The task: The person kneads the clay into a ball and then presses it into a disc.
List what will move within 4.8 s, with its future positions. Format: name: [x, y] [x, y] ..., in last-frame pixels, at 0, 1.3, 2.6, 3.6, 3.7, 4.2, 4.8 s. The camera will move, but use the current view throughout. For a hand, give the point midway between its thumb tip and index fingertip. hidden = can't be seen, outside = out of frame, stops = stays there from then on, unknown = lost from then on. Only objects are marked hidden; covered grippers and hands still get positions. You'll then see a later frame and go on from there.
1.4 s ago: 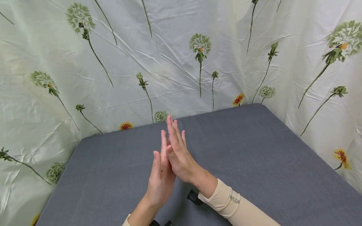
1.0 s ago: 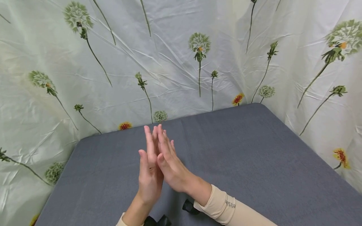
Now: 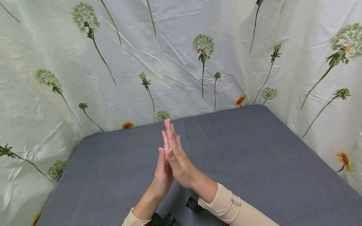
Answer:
left hand: [161, 136] [141, 132] [171, 143] [151, 134] [156, 134] [168, 140] [160, 140]
right hand: [166, 134] [156, 145] [182, 121] [161, 140] [163, 139] [173, 129] [173, 127]

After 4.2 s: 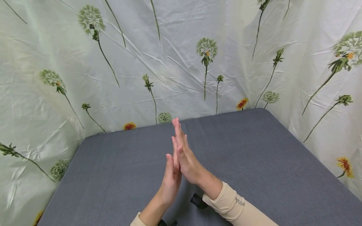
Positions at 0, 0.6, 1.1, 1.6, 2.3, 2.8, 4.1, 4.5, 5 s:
left hand: [170, 143] [163, 142] [150, 138] [146, 135] [174, 145] [158, 141] [157, 137] [166, 141] [181, 150]
right hand: [176, 132] [176, 131] [165, 140] [159, 148] [178, 131] [171, 135] [163, 144] [170, 138] [189, 123]

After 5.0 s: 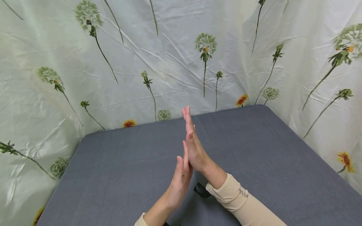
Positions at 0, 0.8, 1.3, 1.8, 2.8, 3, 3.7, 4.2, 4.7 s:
left hand: [180, 146] [177, 145] [161, 138] [151, 135] [168, 139] [174, 142] [172, 144] [150, 136] [153, 135]
right hand: [188, 118] [190, 117] [173, 130] [166, 135] [176, 128] [183, 122] [192, 117] [172, 132] [174, 131]

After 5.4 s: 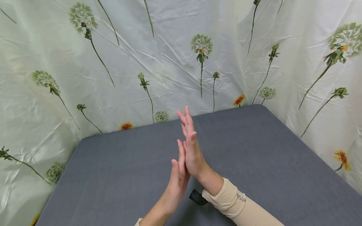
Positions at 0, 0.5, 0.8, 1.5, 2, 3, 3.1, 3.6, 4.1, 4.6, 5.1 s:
left hand: [175, 147] [162, 144] [147, 139] [153, 138] [164, 141] [147, 139] [145, 138] [147, 137] [164, 142] [170, 146] [155, 141]
right hand: [189, 119] [179, 124] [167, 135] [168, 135] [175, 129] [166, 136] [164, 137] [162, 140] [173, 131] [181, 123] [167, 134]

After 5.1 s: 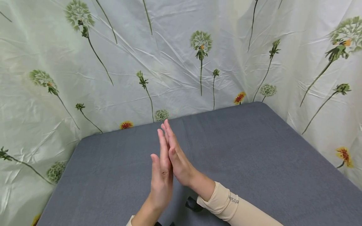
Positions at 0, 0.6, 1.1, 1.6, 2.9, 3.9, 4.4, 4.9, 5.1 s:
small brown clay ball: hidden hidden hidden hidden hidden [168, 165] [156, 168] [169, 172] [169, 171]
left hand: [155, 140] [145, 136] [154, 134] [175, 147] [157, 136] [144, 138] [129, 135] [160, 139] [165, 142]
right hand: [167, 132] [158, 141] [162, 139] [170, 129] [162, 141] [168, 135] [157, 147] [169, 138] [174, 132]

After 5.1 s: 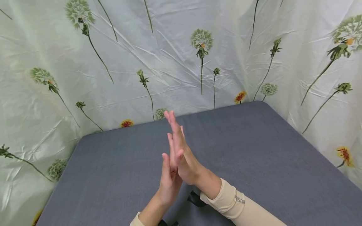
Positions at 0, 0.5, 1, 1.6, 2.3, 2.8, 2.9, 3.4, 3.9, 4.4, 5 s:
small brown clay ball: [169, 169] [170, 165] [171, 162] [167, 161] hidden hidden hidden hidden hidden hidden hidden
left hand: [165, 141] [166, 143] [148, 138] [148, 137] [130, 134] [152, 138] [151, 138] [132, 134] [157, 138] [136, 135] [159, 140]
right hand: [174, 130] [175, 126] [167, 133] [167, 134] [152, 148] [161, 139] [163, 136] [152, 147] [163, 135] [157, 142] [160, 132]

